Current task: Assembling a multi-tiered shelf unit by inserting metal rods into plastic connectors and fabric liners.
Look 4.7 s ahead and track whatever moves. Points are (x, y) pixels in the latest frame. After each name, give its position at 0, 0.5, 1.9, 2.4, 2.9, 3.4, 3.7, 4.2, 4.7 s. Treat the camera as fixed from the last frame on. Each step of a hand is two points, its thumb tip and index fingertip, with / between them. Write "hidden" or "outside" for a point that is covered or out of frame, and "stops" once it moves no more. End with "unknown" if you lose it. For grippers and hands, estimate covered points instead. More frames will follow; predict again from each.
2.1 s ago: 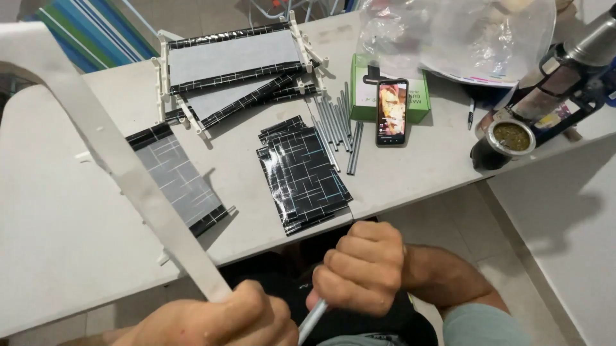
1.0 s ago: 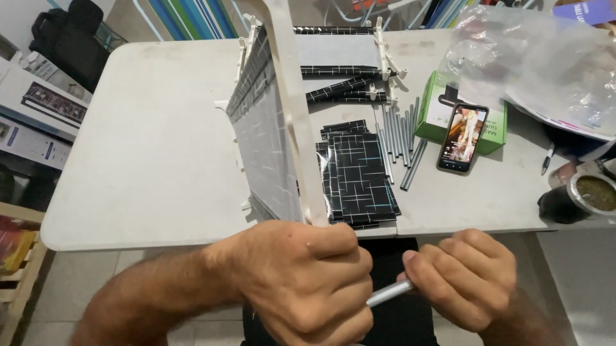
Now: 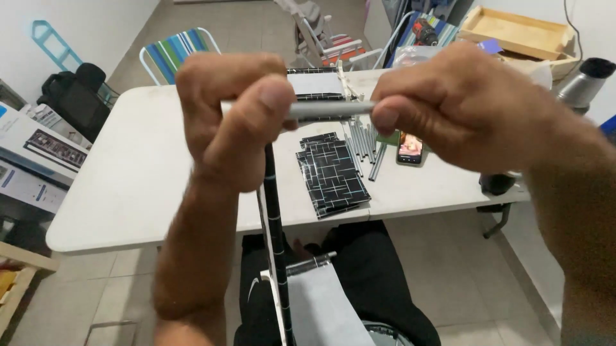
large black patterned fabric liner: (273, 235) (296, 251) (278, 226) (295, 235) (303, 231) (306, 227) (262, 225) (278, 224) (289, 214)
small black patterned fabric liner: (322, 308) outside (344, 300) (370, 309) (405, 280) (411, 258) (442, 236) (337, 173) (339, 159)
white plastic side connector: (231, 106) (287, 130) (261, 141) (264, 140) (262, 139) (243, 136) (238, 145) (251, 129) (264, 125)
white plastic side connector: (273, 303) outside hidden (321, 321) (349, 319) (362, 302) hidden hidden hidden
short metal rod: (361, 109) (348, 119) hidden hidden hidden hidden hidden hidden hidden
short metal rod: hidden hidden hidden (394, 314) (411, 293) (416, 265) (396, 306) hidden hidden
short metal rod: (308, 263) (346, 334) hidden (353, 299) (365, 277) (376, 258) (359, 284) (340, 288) (342, 280)
left hand: (274, 87)/(283, 127) (287, 102)/(299, 130) (265, 149)/(265, 131) (275, 146)/(274, 130) (274, 146)/(271, 132) (257, 142)/(251, 130) (232, 141)/(225, 129) (265, 144)/(261, 129) (270, 134)/(242, 119)
right hand: (375, 117)/(400, 134) (374, 115)/(380, 119) (373, 312)/(361, 312) (395, 314)/(394, 313) (427, 277)/(418, 278) (444, 259)/(437, 254) (452, 238)/(447, 238) (349, 163)/(358, 152) (381, 303)/(394, 306)

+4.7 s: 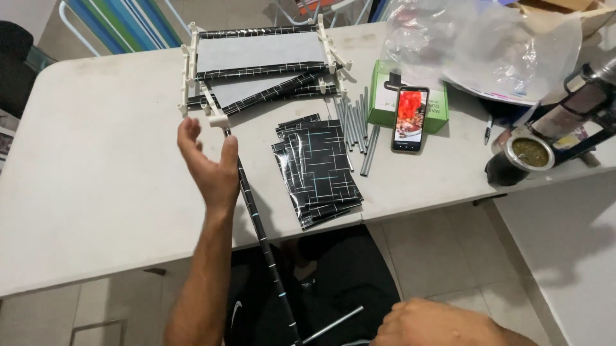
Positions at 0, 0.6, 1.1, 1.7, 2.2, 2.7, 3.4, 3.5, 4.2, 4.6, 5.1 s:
large black patterned fabric liner: (264, 240) (249, 211) (203, 192) (148, 187) (72, 183) (106, 181) (259, 274) (194, 253) (189, 251) (187, 241) (187, 234)
white plastic side connector: (220, 125) (209, 144) (134, 108) (40, 95) (31, 102) (22, 110) (70, 220) (75, 232) (101, 291) (105, 286) (110, 281)
white plastic side connector: hidden hidden hidden hidden hidden (240, 288) (290, 234) (254, 226) (256, 227) (231, 212) (221, 214)
short metal rod: hidden (360, 326) (365, 307) (372, 310) (367, 138) hidden hidden hidden hidden hidden hidden
short metal rod: (333, 325) (333, 307) (322, 283) (309, 285) (271, 289) (304, 280) (392, 271) (365, 276) (342, 273) (329, 271) (337, 269)
left hand: (231, 138)/(188, 118) (335, 345)/(308, 341) outside/(320, 331) (327, 339)/outside outside/(227, 328) (239, 261)/(231, 249) (297, 336)/(262, 204) (350, 320)/(348, 306) (331, 313)/(310, 315) (343, 298)/(305, 279) (332, 303)/(290, 288)
right hand: outside (367, 329)/(392, 312) (370, 314)/(387, 289) (362, 297)/(383, 277) (373, 157)/(371, 142) (330, 279)/(308, 251) (413, 291)/(383, 277) (381, 296)/(362, 277) (329, 329)/(336, 325) (338, 276)/(334, 264) (341, 266)/(342, 251)

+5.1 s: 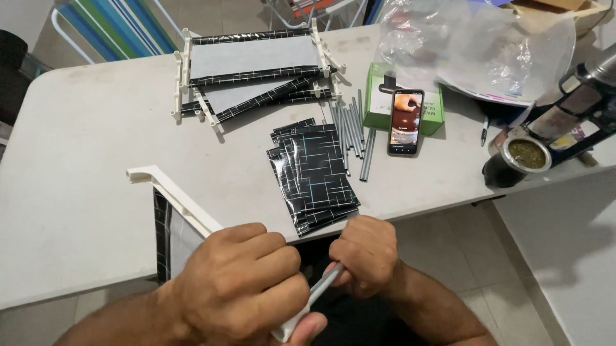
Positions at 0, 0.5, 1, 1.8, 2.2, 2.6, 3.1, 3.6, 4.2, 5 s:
large black patterned fabric liner: (178, 245) (189, 250) (193, 242) (178, 247) (193, 246) (192, 251) (187, 260) (196, 246) (199, 238) (182, 304)
white plastic side connector: (96, 298) (101, 293) (102, 293) (103, 295) (112, 286) (119, 279) hidden hidden hidden (195, 328)
white plastic side connector: (207, 226) (243, 232) (235, 227) (232, 229) (222, 227) (252, 231) (222, 216) (236, 203) (245, 206) (102, 201)
short metal rod: hidden (331, 326) (344, 279) (320, 308) (317, 282) (309, 275) (300, 267) (319, 253) (330, 258) (364, 153)
left hand: (322, 315)/(280, 300) (330, 329)/(301, 319) (341, 333)/(301, 305) (319, 325)/(292, 323) (327, 334)/(283, 306) (317, 326)/(297, 329) (324, 298)/(284, 281) (330, 289)/(293, 270) (330, 296)/(306, 273) (231, 228)/(192, 236)
right hand: (332, 275)/(336, 258) (344, 334)/(351, 329) (332, 290)/(342, 277) (339, 315)/(336, 318) (336, 283)/(335, 260) (341, 345)/(362, 340) (332, 266)/(335, 252) (344, 269)/(344, 271) (336, 285)/(335, 292) (356, 174)/(363, 149)

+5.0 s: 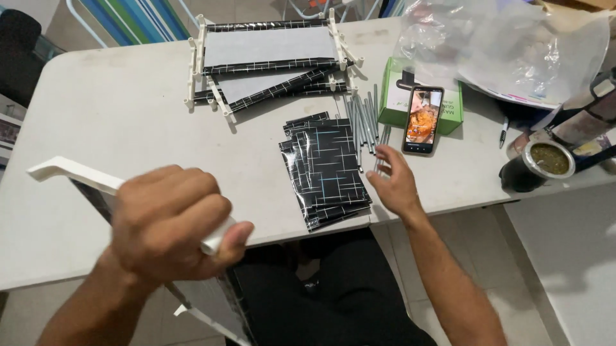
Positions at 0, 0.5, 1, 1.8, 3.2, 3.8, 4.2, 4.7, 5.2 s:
large black patterned fabric liner: (197, 298) (156, 255) (239, 182) (172, 295) (257, 299) (290, 327) hidden hidden hidden
white plastic side connector: (210, 324) (338, 277) (401, 197) hidden (351, 249) (352, 279) (363, 314) (372, 320) (374, 315)
white plastic side connector: (120, 190) (86, 173) (69, 164) (84, 296) (142, 302) hidden hidden hidden hidden
left hand: (248, 223)/(207, 229) (35, 193)/(35, 196) (3, 291)/(15, 268) (348, 280)/(330, 280) (313, 240)/(312, 227) (333, 286)/(319, 290) (352, 325)/(322, 311) (347, 320)/(326, 314) (346, 320)/(330, 314)
right hand: (369, 171)/(377, 146) (340, 262)/(308, 268) (386, 232)/(390, 198) (350, 295)/(341, 261) (366, 311)/(346, 229) outside/(351, 337) (358, 309)/(343, 309) (365, 318)/(361, 316) (346, 337)/(364, 310)

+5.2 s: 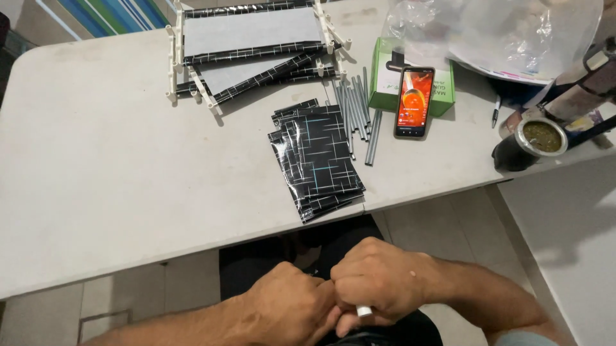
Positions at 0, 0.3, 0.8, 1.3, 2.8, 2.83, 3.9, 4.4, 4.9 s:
large black patterned fabric liner: hidden hidden hidden hidden (308, 270) (309, 271) (293, 257) (354, 144) (198, 163)
white plastic side connector: (364, 309) (365, 312) (357, 300) (370, 290) (354, 109) stops
white plastic side connector: hidden hidden hidden hidden hidden hidden (166, 291) (136, 300) (101, 310)
long metal rod: hidden hidden hidden hidden hidden hidden hidden (100, 279) (238, 260)
long metal rod: hidden hidden hidden hidden hidden hidden hidden outside (118, 180)
left hand: (340, 311)/(323, 305) (340, 310)/(317, 308) (334, 298)/(318, 296) (337, 287)/(317, 287) (321, 269)/(301, 268) (321, 268)/(301, 267) (167, 287)/(178, 284) outside (90, 304)/(112, 302)
right hand: (337, 332)/(355, 302) (332, 336)/(353, 305) (330, 316)/(338, 291) (334, 312)/(352, 280) (386, 164)/(389, 135) (381, 172)/(385, 143) (385, 238)/(385, 240) (438, 168)/(438, 160) (266, 209)/(269, 217)

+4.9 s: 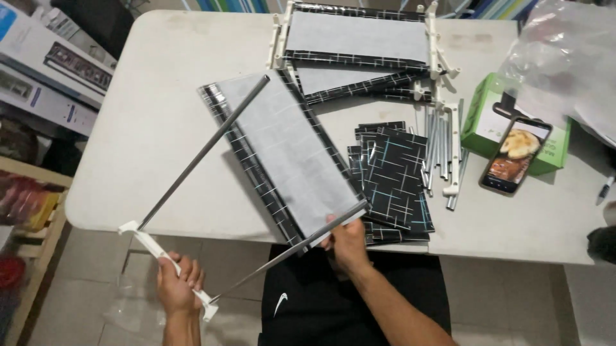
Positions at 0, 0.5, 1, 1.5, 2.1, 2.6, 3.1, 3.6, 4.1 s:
large black patterned fabric liner: (284, 159) (232, 162) stops
white plastic side connector: (168, 264) (195, 262) (265, 199) (311, 187) (297, 212) (308, 172) (287, 187) (286, 160) (299, 210)
long metal rod: (289, 254) (327, 206) (507, 184) (552, 187) (438, 154) (495, 149) (482, 162) (511, 152) (523, 162)
long metal rod: (205, 151) (226, 132) (318, 88) (386, 74) (421, 129) (355, 59) (351, 88) (307, 43) (446, 142)
left hand: (161, 257)/(177, 260) (185, 253)/(202, 257) (286, 214)/(311, 213) (306, 188)/(324, 209) (320, 222)/(320, 216) (304, 169)/(320, 191) (314, 205)/(329, 206) (288, 163)/(307, 180) (304, 230)/(314, 247)
right hand: (328, 215)/(328, 222) (306, 207)/(300, 203) (449, 210)/(408, 215) (457, 224)/(413, 243) (420, 166)/(395, 165) (451, 179)/(414, 199) (462, 172)/(430, 179) (489, 169)/(446, 181) (480, 210)/(457, 187)

